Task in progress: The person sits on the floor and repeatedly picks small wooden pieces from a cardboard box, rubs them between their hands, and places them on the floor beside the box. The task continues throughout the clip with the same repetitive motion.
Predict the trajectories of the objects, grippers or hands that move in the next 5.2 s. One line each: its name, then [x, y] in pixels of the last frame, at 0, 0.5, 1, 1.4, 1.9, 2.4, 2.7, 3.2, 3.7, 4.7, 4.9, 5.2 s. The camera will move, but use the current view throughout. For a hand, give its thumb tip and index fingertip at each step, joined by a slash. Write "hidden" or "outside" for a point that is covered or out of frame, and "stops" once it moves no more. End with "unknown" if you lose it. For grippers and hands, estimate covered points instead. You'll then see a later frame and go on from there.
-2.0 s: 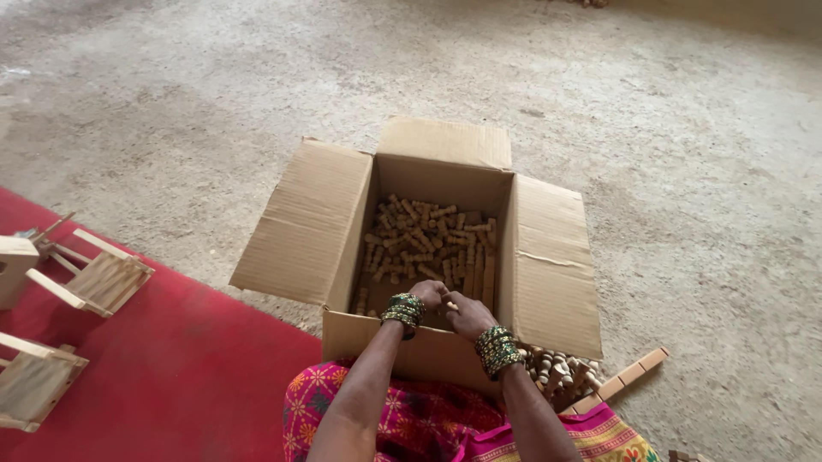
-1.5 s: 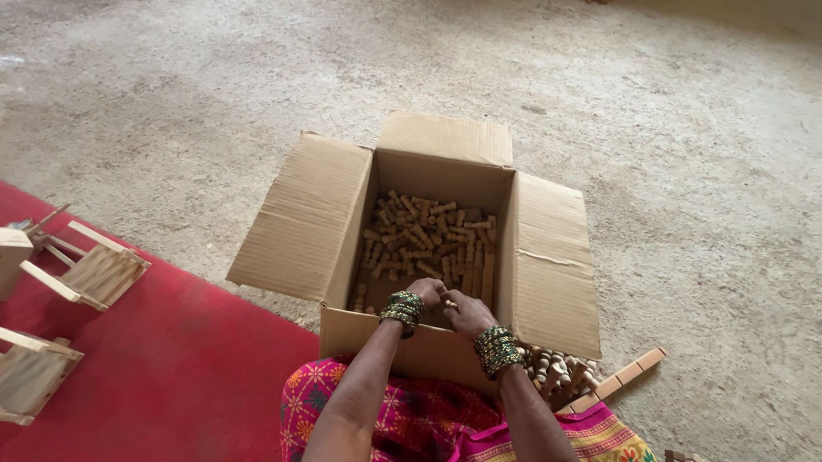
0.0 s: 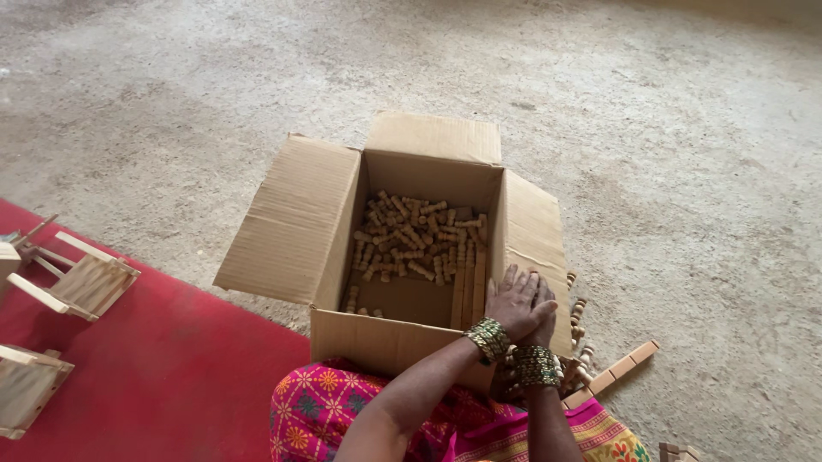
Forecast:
bunch of turned wooden pieces: [532, 278] [546, 293] [568, 326] hidden hidden hidden hidden hidden hidden hidden hidden hidden
bunch of turned wooden pieces: hidden hidden hidden hidden hidden hidden hidden hidden hidden hidden [423, 299] [429, 268]
left hand: [554, 303]/[535, 274] [565, 325]/[539, 302] [543, 341]/[544, 313] [510, 284]/[502, 256] [426, 316]/[424, 309] [427, 332]/[427, 324] [427, 333]/[428, 321] [398, 304]/[397, 284] [394, 316]/[391, 300] [394, 318]/[396, 308] [414, 312]/[418, 302] [438, 275]/[440, 267]
right hand: [543, 292]/[535, 272] [546, 299]/[554, 286] [566, 329]/[563, 318] [575, 290]/[580, 278] [418, 294]/[419, 286] [429, 332]/[433, 333] [434, 338]/[437, 337] [435, 337]/[440, 336] [435, 336]/[441, 335] [431, 330]/[437, 326] [422, 311]/[426, 296] [434, 265]/[431, 251]

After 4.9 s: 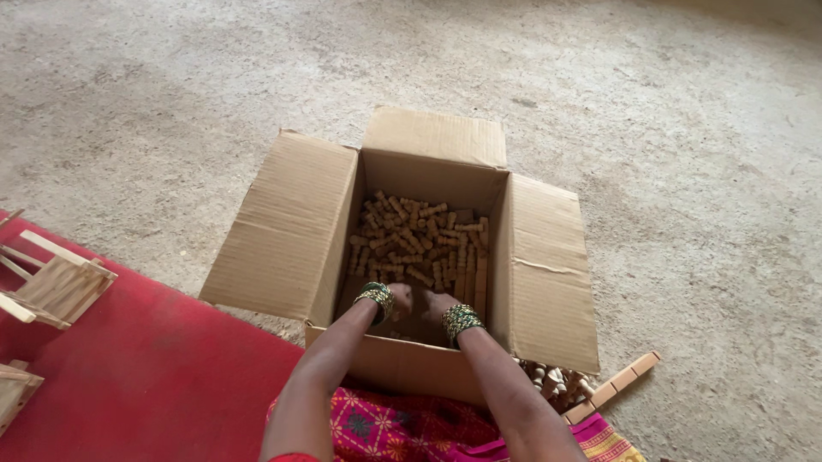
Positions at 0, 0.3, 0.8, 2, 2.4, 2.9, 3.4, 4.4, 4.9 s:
bunch of turned wooden pieces: [419, 302] [426, 270] [539, 282] hidden hidden hidden hidden hidden hidden
bunch of turned wooden pieces: hidden hidden hidden hidden hidden hidden hidden [428, 287] [422, 270]
cardboard box flap: [551, 269] [551, 269] [551, 269] [533, 267] [550, 268] stops
left hand: [409, 315]/[413, 304] [435, 278]/[437, 269] [560, 307]/[533, 270] [591, 361]/[577, 315] [538, 307]/[535, 288] [430, 292]/[423, 295] [427, 327]/[422, 330] [430, 293]/[431, 288] [429, 264]/[425, 263]
right hand: [417, 314]/[421, 298] [431, 268]/[428, 253] [543, 279]/[549, 259] [588, 359]/[575, 324] [536, 286]/[523, 261] [423, 300]/[422, 301] [440, 339]/[443, 340] [424, 293]/[425, 286] [425, 284]/[428, 277]

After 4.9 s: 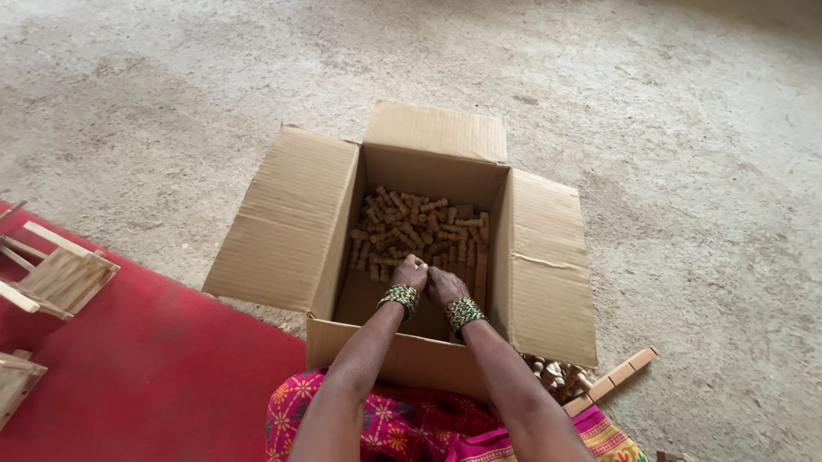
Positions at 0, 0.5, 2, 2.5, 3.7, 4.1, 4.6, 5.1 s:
bunch of turned wooden pieces: [423, 266] [453, 249] [558, 309] hidden hidden hidden hidden hidden
cardboard box flap: [550, 264] [550, 264] [527, 258] [537, 261] [547, 264] stops
left hand: [429, 259]/[425, 259] [473, 247]/[438, 224] [577, 349]/[560, 307] [584, 350]/[566, 305] [428, 317]/[414, 324] [422, 322]/[410, 327] [415, 328]/[405, 330] [413, 330]/[405, 329]
right hand: [425, 280]/[428, 273] [445, 257]/[447, 245] [579, 349]/[562, 302] [583, 352]/[566, 306] [426, 327]/[431, 321] [424, 324]/[424, 318] stops

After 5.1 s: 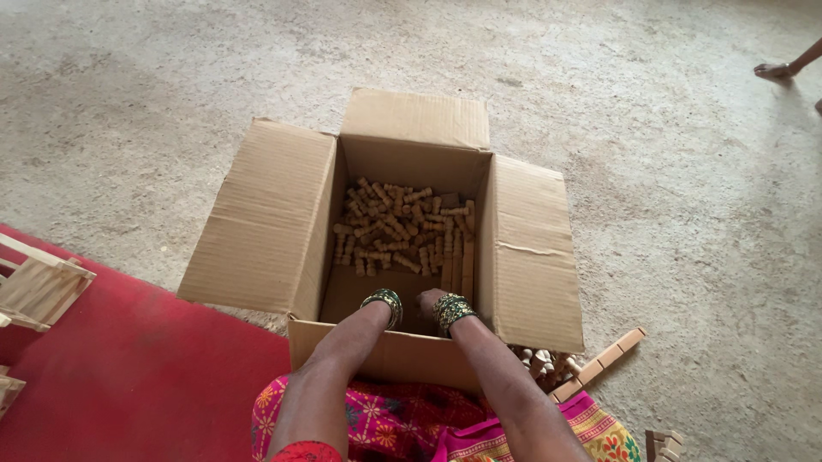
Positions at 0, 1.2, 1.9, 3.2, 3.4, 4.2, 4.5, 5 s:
bunch of turned wooden pieces: [420, 300] [421, 276] [414, 271] [423, 256] [437, 255] [549, 314] stops
cardboard box flap: [534, 250] [534, 250] [534, 250] [534, 250] [534, 250] [507, 246] stops
left hand: [404, 321]/[397, 321] [427, 281]/[423, 276] [415, 265]/[406, 263] [425, 255]/[422, 244] [438, 250]/[437, 238] [558, 329]/[546, 295] [558, 352]/[545, 317] [555, 362]/[546, 331]
right hand: [413, 319]/[414, 306] [420, 283]/[421, 280] [415, 279]/[422, 273] [424, 264]/[423, 244] [439, 271]/[439, 244] [539, 319]/[545, 300] [540, 319]/[550, 301] [535, 323]/[547, 307]

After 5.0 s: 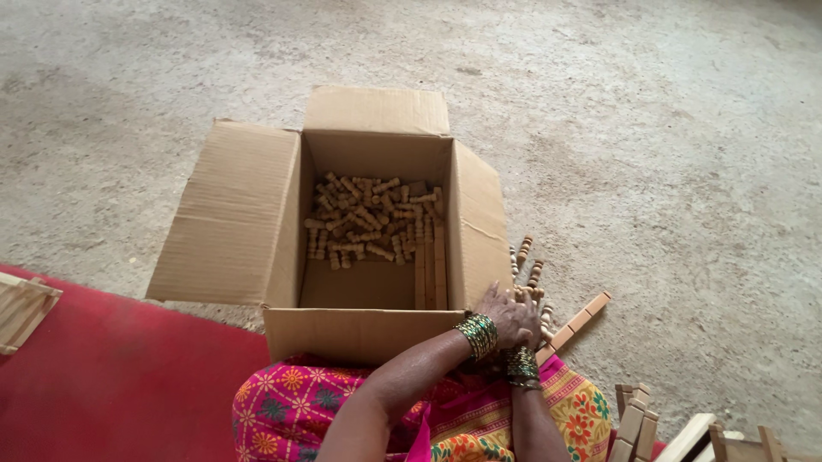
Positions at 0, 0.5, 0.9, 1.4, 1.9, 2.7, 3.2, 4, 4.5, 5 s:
cardboard box flap: [480, 227] [501, 228] stops
left hand: [533, 334]/[523, 306] [451, 255]/[440, 239] [381, 301]/[375, 292] [379, 313]/[376, 312] [379, 315]/[377, 316] [432, 292]/[432, 291] [406, 305]/[406, 303] [338, 310]/[333, 308] [333, 312]/[328, 309] [386, 293]/[384, 290]
right hand: [512, 300]/[522, 283] [523, 248]/[527, 237] [382, 243]/[377, 230] [389, 300]/[390, 294] [398, 317]/[403, 317] [384, 275]/[384, 269] [383, 285]/[386, 280] [390, 290]/[392, 283] [389, 292]/[392, 284] [390, 281]/[392, 269]

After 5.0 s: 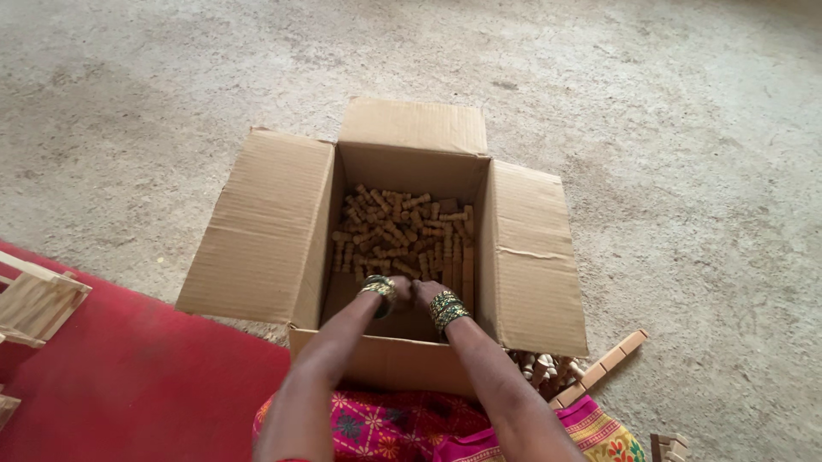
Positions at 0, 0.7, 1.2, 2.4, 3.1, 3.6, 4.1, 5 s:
bunch of turned wooden pieces: [370, 266] [370, 266] [376, 262] [377, 264] [365, 270] [401, 289] [397, 295] [375, 290]
left hand: [406, 309]/[404, 305] [405, 306]/[404, 288] [400, 288]/[399, 260] [402, 295]/[399, 266] [391, 285]/[378, 267] [425, 303]/[416, 294] [411, 310]/[401, 291] [397, 310]/[391, 305]
right hand: [411, 296]/[414, 284] [421, 303]/[423, 299] [408, 309]/[418, 297] [422, 304]/[425, 299] [431, 280]/[437, 274] [428, 293]/[439, 284] [427, 302]/[430, 298] [428, 298]/[436, 295]

